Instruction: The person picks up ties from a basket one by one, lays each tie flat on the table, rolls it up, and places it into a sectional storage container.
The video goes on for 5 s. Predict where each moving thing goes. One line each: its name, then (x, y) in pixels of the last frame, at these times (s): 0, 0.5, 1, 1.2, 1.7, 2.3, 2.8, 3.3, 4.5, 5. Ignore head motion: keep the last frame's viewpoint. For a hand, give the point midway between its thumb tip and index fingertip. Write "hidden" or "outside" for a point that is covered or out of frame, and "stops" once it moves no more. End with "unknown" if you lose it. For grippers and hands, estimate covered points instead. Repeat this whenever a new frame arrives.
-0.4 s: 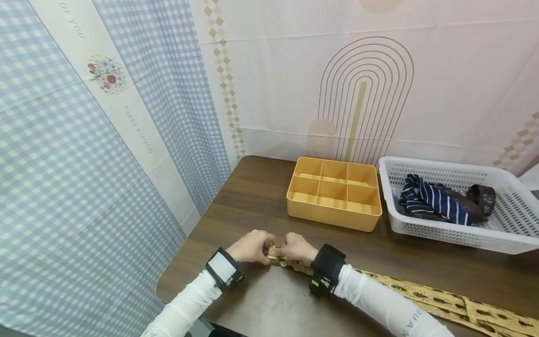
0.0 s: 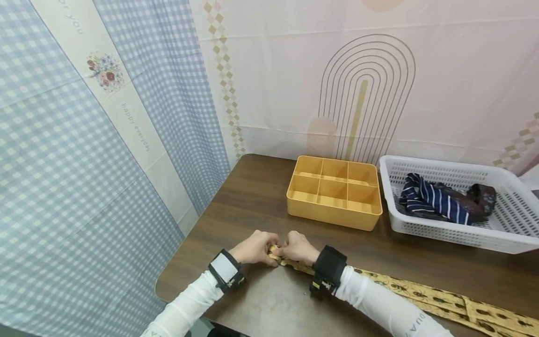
yellow patterned tie: (396, 286) (404, 287) (405, 288) (405, 287) (408, 291) (413, 291) (415, 291) (418, 293) (434, 297) (436, 298)
left hand: (280, 257) (277, 255) (281, 258) (284, 258) (284, 258) (282, 259) (284, 257) (292, 262) (300, 263) (307, 266)
right hand: (284, 252) (291, 250) (289, 252) (290, 252) (288, 256) (296, 259) (290, 257) (300, 264) (310, 264) (311, 267)

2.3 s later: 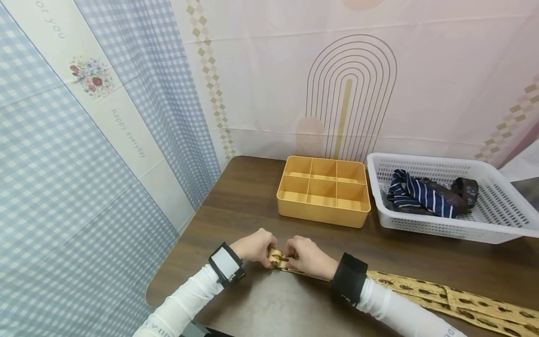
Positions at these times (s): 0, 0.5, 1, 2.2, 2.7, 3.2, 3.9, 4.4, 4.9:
yellow patterned tie: (403, 286) (404, 287) (407, 288) (422, 291) (424, 292) (426, 292) (431, 292) stops
left hand: (273, 261) (276, 259) (284, 264) (292, 264) (299, 266) (297, 267) (311, 270) (308, 267) (309, 264)
right hand: (287, 261) (281, 259) (291, 265) (301, 265) (303, 268) (307, 265) (316, 270) (312, 264) (320, 266)

